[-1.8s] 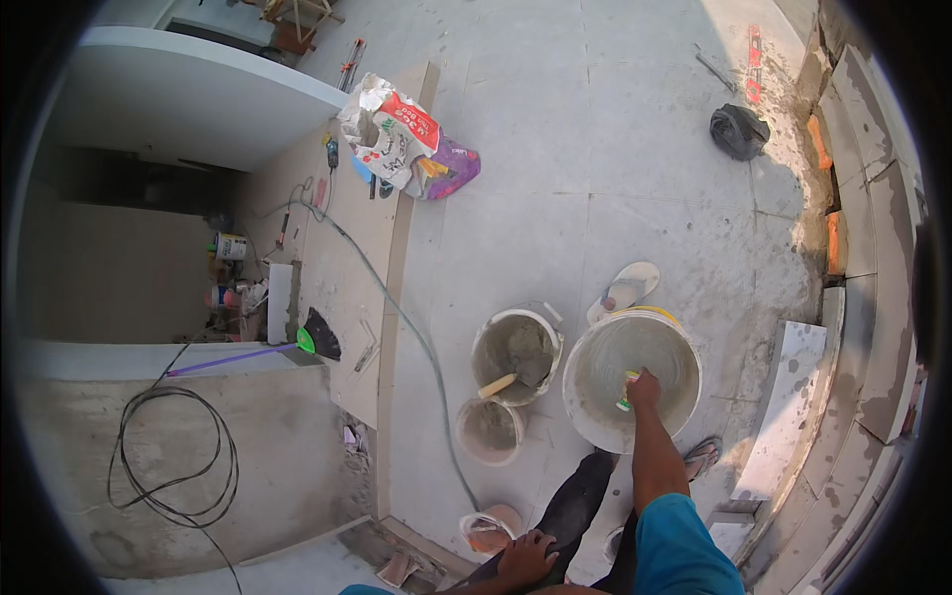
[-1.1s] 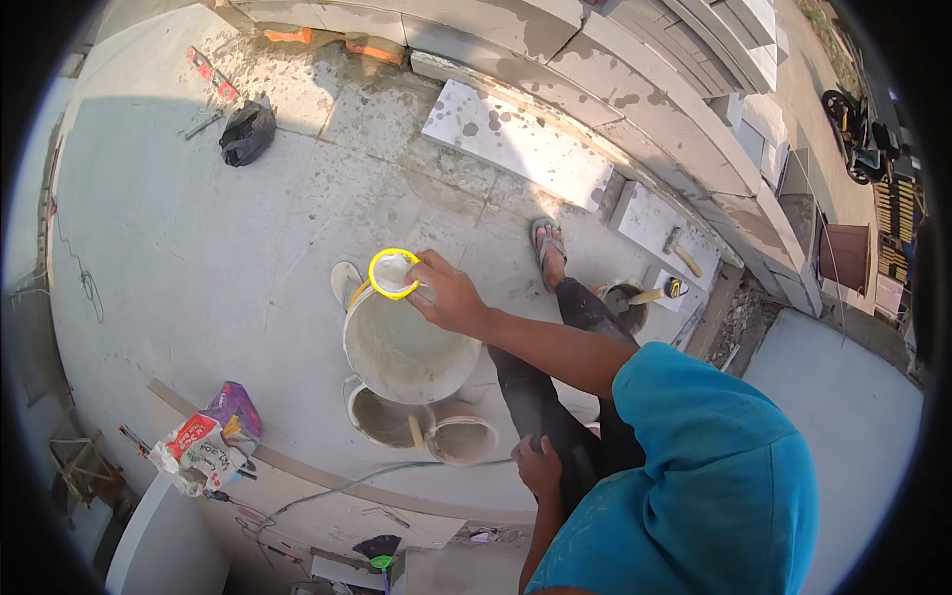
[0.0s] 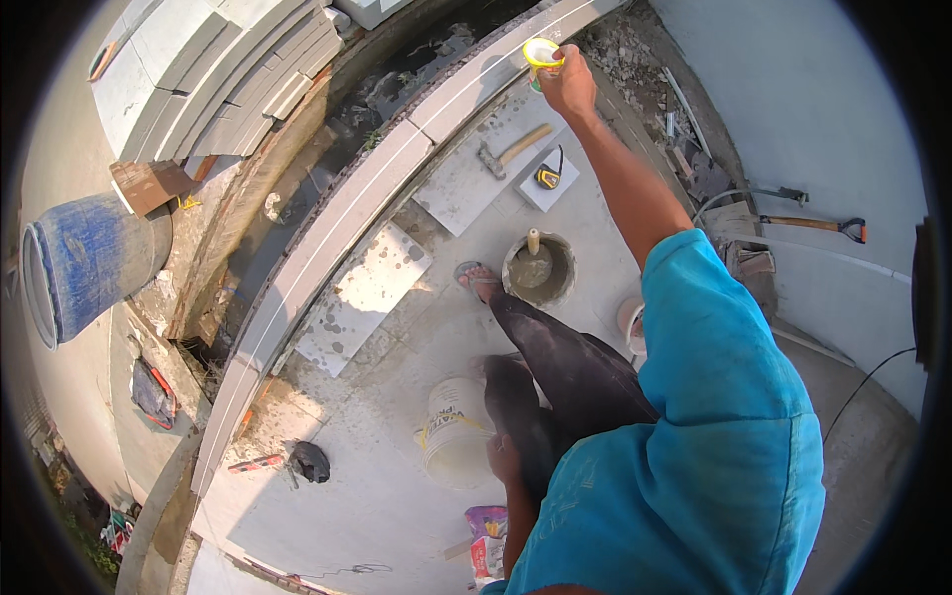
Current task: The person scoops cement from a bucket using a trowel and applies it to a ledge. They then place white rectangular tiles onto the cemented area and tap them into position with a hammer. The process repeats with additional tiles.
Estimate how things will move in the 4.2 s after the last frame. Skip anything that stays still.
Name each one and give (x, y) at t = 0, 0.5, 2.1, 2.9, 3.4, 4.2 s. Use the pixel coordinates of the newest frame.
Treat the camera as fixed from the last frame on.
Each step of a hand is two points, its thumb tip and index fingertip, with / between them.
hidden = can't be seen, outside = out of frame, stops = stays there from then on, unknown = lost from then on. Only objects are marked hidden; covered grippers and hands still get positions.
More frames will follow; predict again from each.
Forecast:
small plastic cup with yellow rim: (541, 61) (422, 207) (455, 439) stops
trowel with wooden handle: (534, 251) (534, 251) (534, 251) (540, 272) (523, 254) (556, 288)
left hand: (506, 434)/(499, 435) (484, 436)/(475, 436) (577, 457)/(570, 456) (572, 270)/(575, 273) (521, 302)/(517, 303) (516, 313)/(511, 310)
right hand: (540, 70)/(559, 54) (437, 183)/(452, 161) (506, 437)/(493, 425) (552, 268)/(548, 249) (534, 249)/(521, 244) (554, 285)/(567, 288)

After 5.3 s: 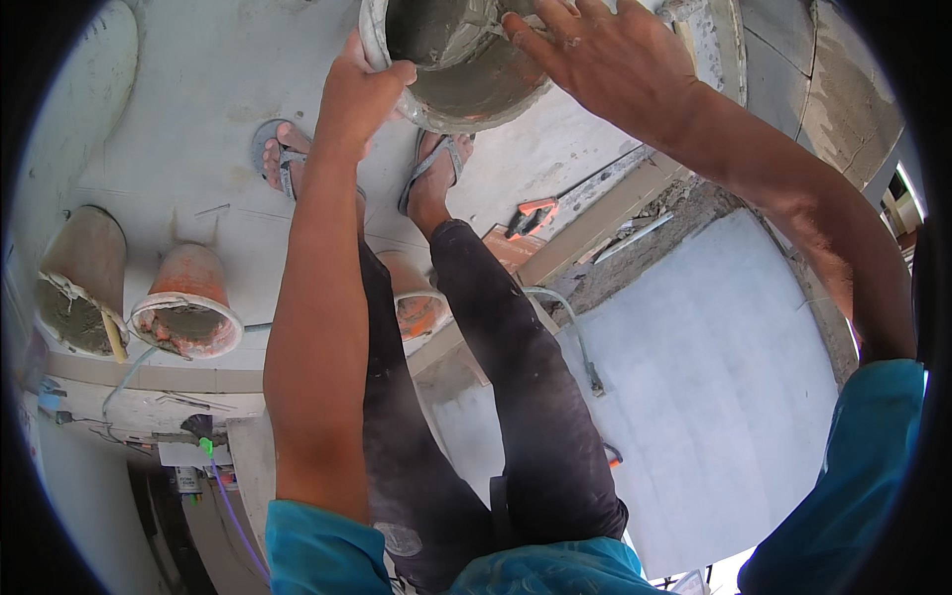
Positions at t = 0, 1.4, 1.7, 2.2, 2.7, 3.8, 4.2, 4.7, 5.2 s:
mortar-caked bucket with wire handle: (464, 48) hidden hidden hidden hidden hidden hidden hidden (103, 392)

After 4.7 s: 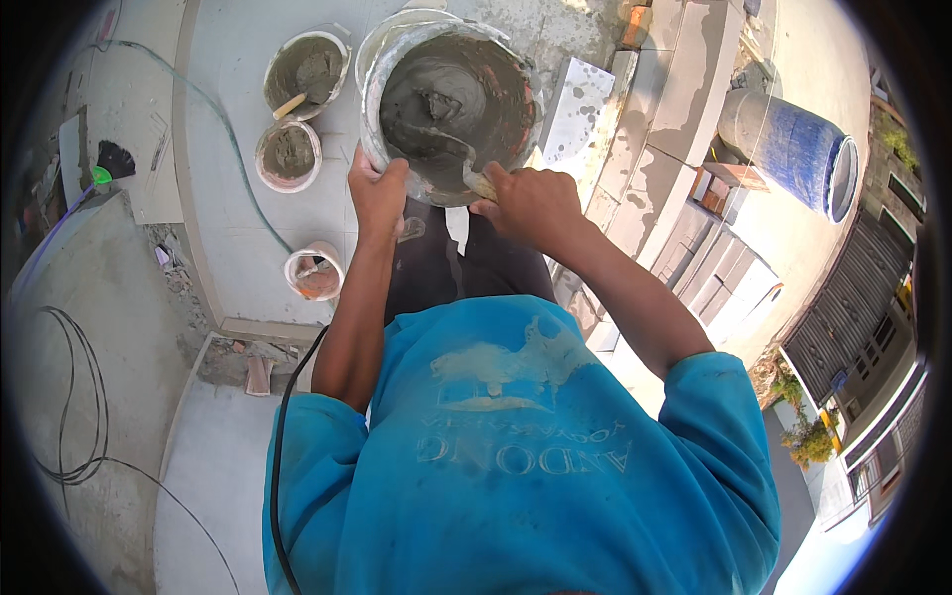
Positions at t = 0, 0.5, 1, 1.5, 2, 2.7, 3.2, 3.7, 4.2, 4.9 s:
small plastic cup with yellow rim: hidden (436, 61) (439, 61) (381, 77) (374, 75) hidden hidden hidden hidden hidden
mortar-caked bucket with wire handle: (452, 113) (380, 168) (383, 158) (370, 139) (367, 141) (376, 121) (386, 118) (390, 127) (392, 130) (387, 123)
trowel with wooden handle: (470, 171) (400, 133) (400, 133) (400, 133) (400, 133) (401, 128) (414, 82) (398, 85) (384, 145) (375, 124)
left hand: (405, 161)/(392, 130) (370, 227)/(346, 219) (368, 217)/(345, 207) (350, 186)/(334, 170) (350, 183)/(335, 166) (357, 162)/(345, 141) (365, 147)/(354, 133) (363, 142)/(357, 135) (366, 145)/(357, 136) (347, 132)/(352, 122)
right hand: (466, 203)/(490, 176) (452, 67)/(455, 66) (453, 70)/(457, 60) (436, 74)/(424, 68) (423, 72)/(415, 62) (418, 130)/(430, 113) (428, 86)/(425, 67) (419, 87)/(418, 69) (392, 133)/(409, 155) (405, 115)/(389, 112)

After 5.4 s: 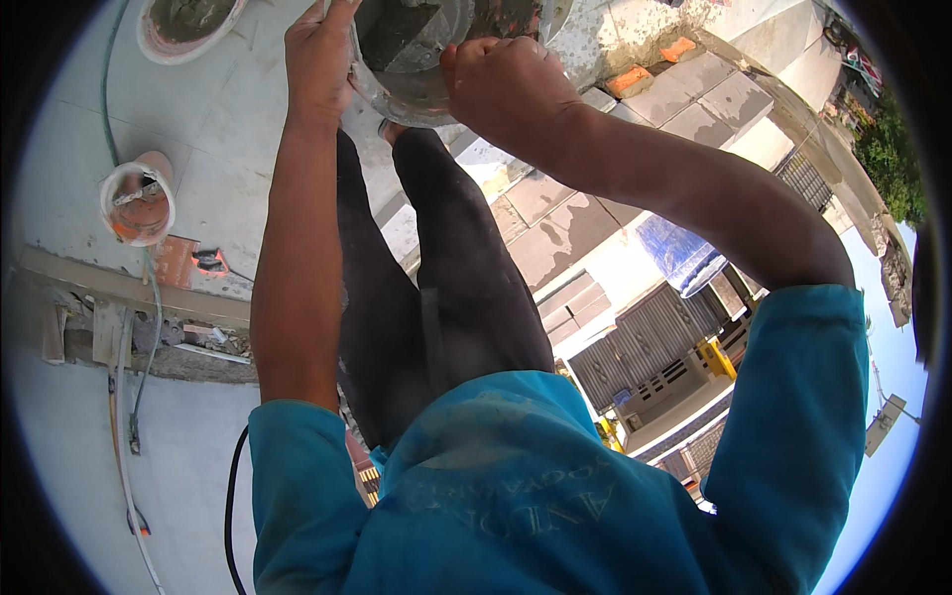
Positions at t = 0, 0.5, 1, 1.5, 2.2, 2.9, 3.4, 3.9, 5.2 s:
mortar-caked bucket with wire handle: (443, 48) (444, 52) (454, 48) (447, 51) (462, 56) (463, 38) stops
trowel with wooden handle: (443, 48) (506, 14) (511, 20) (488, 24) (511, 84) (500, 56) (507, 54) (506, 35) (506, 30)
left hand: outside (372, 9)/(363, 0) (389, 28)/(383, 18) (381, 32)/(376, 21) (403, 4)/(388, 4) (406, 9)/(383, 7) (406, 3)/outside (412, 3)/outside (417, 3)/outside
right hand: (489, 80)/(476, 52) (527, 31)/(525, 12) (504, 57)/(523, 42) (502, 57)/(511, 44) (520, 75)/(531, 112) (505, 72)/(512, 73) (507, 71)/(512, 74) (498, 65)/(517, 57) (498, 63)/(516, 55)

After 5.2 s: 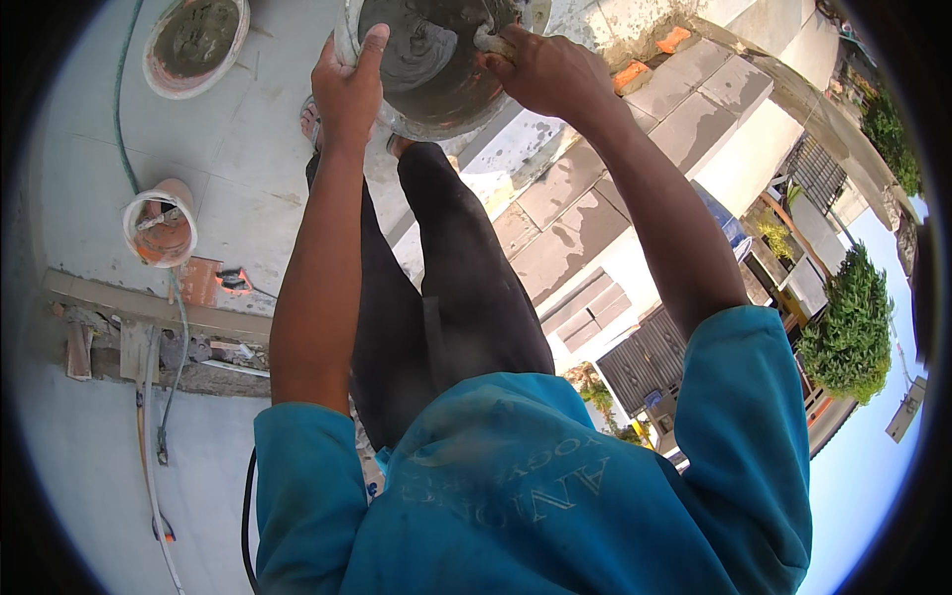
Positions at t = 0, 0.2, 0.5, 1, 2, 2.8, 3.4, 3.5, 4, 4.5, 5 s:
mortar-caked bucket with wire handle: (437, 54) (433, 55) (433, 49) (437, 52) (422, 44) (467, 93) (698, 195) (722, 202) (740, 225) (769, 199) (794, 158)
trowel with wooden handle: (483, 42) (464, 61) (425, 37) (481, 73) (419, 36) (486, 156) (731, 192) (728, 240) (719, 258) (751, 216) (778, 181)
left hand: (391, 29)/(371, 24) (387, 28)/(369, 27) (385, 19)/(367, 22) (382, 45)/(365, 29) (375, 83)/(360, 50) (412, 152)/(397, 106) (661, 232)/(670, 191) (696, 229)/(707, 192) (728, 230)/(738, 198) (774, 184)/(774, 165) (800, 144)/(801, 129)
right hand: (475, 75)/(495, 65) (473, 72)/(493, 64) (472, 55)/(468, 34) (473, 73)/(499, 97) (459, 49)/(460, 31) (499, 183)/(513, 158) (703, 243)/(712, 230) (713, 269)/(721, 256) (727, 271)/(697, 276) (746, 230)/(743, 228) (773, 201)/(772, 195)

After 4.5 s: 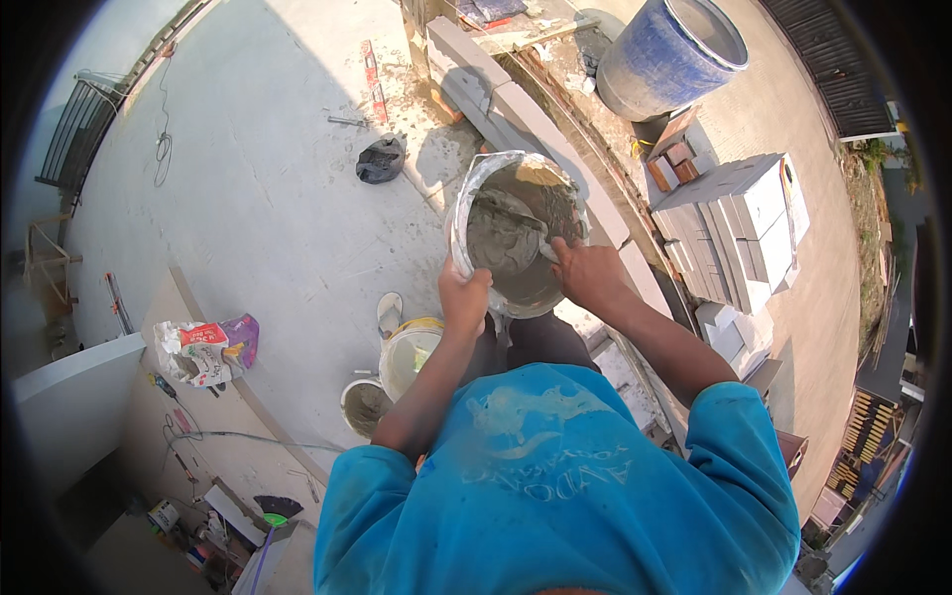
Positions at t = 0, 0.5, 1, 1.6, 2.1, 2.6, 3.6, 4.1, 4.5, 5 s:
mortar-caked bucket with wire handle: (516, 232) (464, 155) (431, 72) (409, 58) (402, 100) (393, 121) (422, 104) (458, 116) (450, 144) (445, 151)
trowel with wooden handle: (544, 247) (502, 182) (461, 123) (417, 101) (486, 94) (475, 54) (457, 128) (471, 151) (537, 116) (551, 140)
left hand: (483, 273)/(472, 243) (434, 196)/(421, 171) (406, 105)/(393, 88) (377, 81)/(372, 68) (373, 117)/(366, 112) (362, 137)/(356, 133) (393, 121)/(391, 110) (432, 133)/(425, 120) (426, 165)/(416, 159) (421, 171)/(413, 162)
right hand: (552, 274)/(561, 253) (523, 206)/(525, 180) (481, 136)/(479, 120) (420, 106)/(426, 105) (487, 98)/(481, 107) (470, 64)/(483, 57) (460, 138)/(465, 131) (473, 153)/(470, 166) (528, 122)/(541, 121) (542, 146)/(552, 140)

